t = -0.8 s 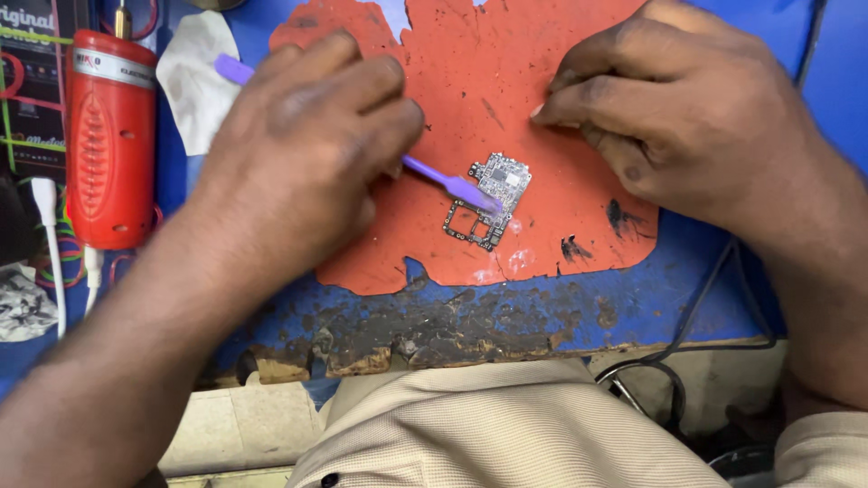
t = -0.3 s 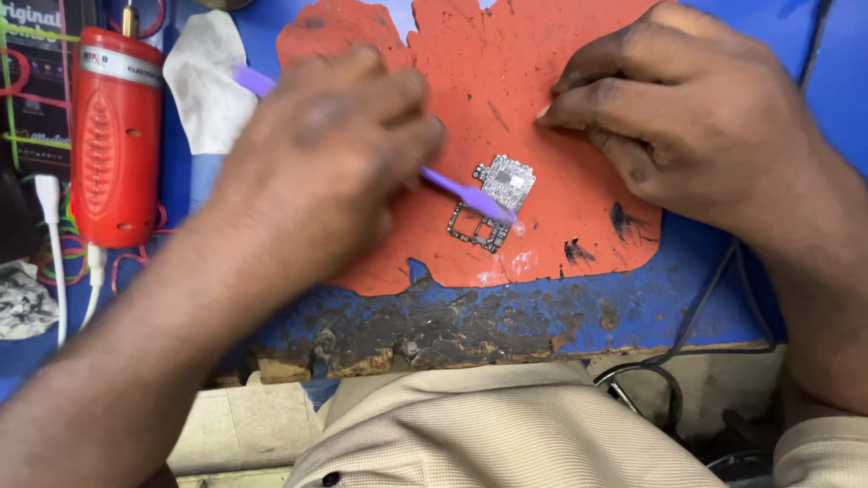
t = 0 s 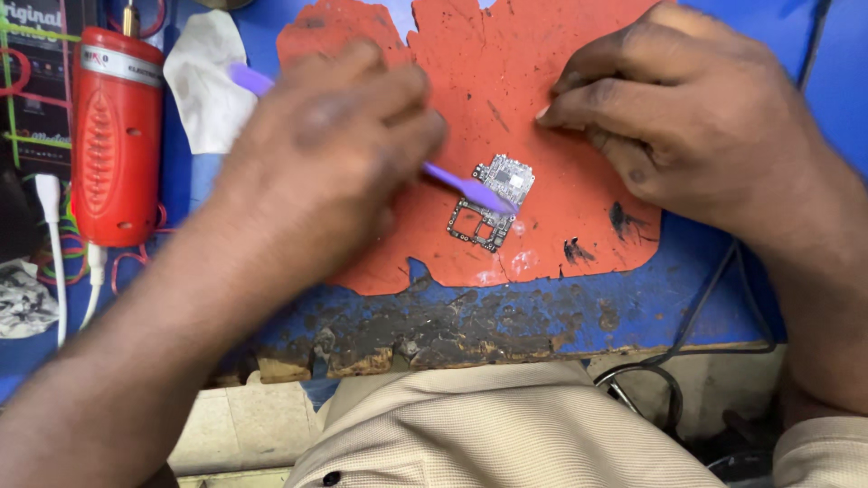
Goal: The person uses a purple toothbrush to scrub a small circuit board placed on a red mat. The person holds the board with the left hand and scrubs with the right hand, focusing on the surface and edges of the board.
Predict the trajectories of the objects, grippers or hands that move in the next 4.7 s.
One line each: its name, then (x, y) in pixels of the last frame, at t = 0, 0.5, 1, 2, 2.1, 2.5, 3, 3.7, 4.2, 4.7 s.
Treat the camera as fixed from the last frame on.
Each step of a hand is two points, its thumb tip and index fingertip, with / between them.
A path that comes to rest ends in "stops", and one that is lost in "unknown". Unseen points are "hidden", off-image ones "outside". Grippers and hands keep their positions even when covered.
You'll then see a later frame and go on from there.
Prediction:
purple toothbrush: (373, 141) (396, 146) (381, 123) (770, 124) (806, 40) (614, 114) (576, 148) (623, 100) (592, 134) (643, 86)
left hand: (397, 165)/(407, 154) (420, 167)/(429, 150) (418, 159)/(424, 146) (511, 238)/(506, 98) (480, 246)/(493, 119) (459, 242)/(489, 162) (436, 224)/(491, 172) (439, 222)/(504, 165) stops
right hand: (588, 119)/(555, 116) (593, 123)/(557, 120) (589, 114)/(546, 110) (666, 142)/(669, 99) (668, 84)/(673, 50) (612, 121)/(612, 105) (622, 178)/(583, 158) (617, 145)/(588, 139) (603, 164)/(566, 151) (624, 148)/(594, 129)

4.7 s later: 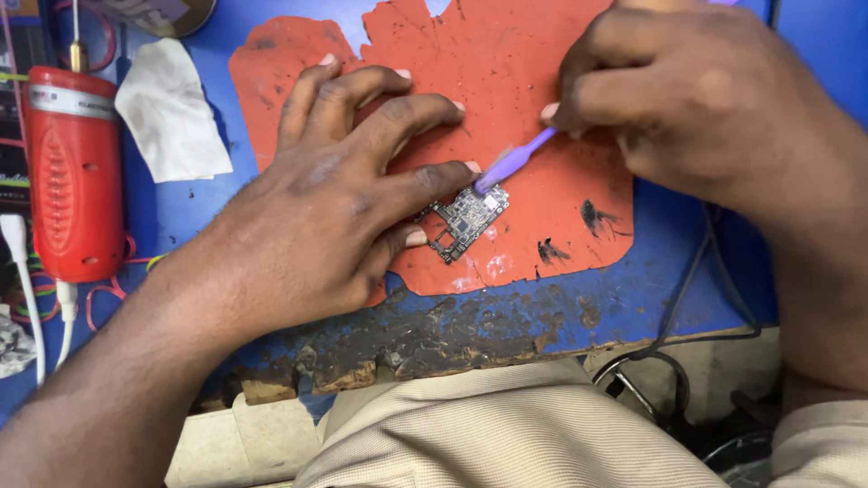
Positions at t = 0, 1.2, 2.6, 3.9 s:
purple toothbrush: (604, 95) (582, 135) (596, 99) (567, 134)
right hand: (591, 156)/(559, 140) (592, 178)/(550, 167) (590, 158)/(568, 151) (562, 208)/(567, 188)

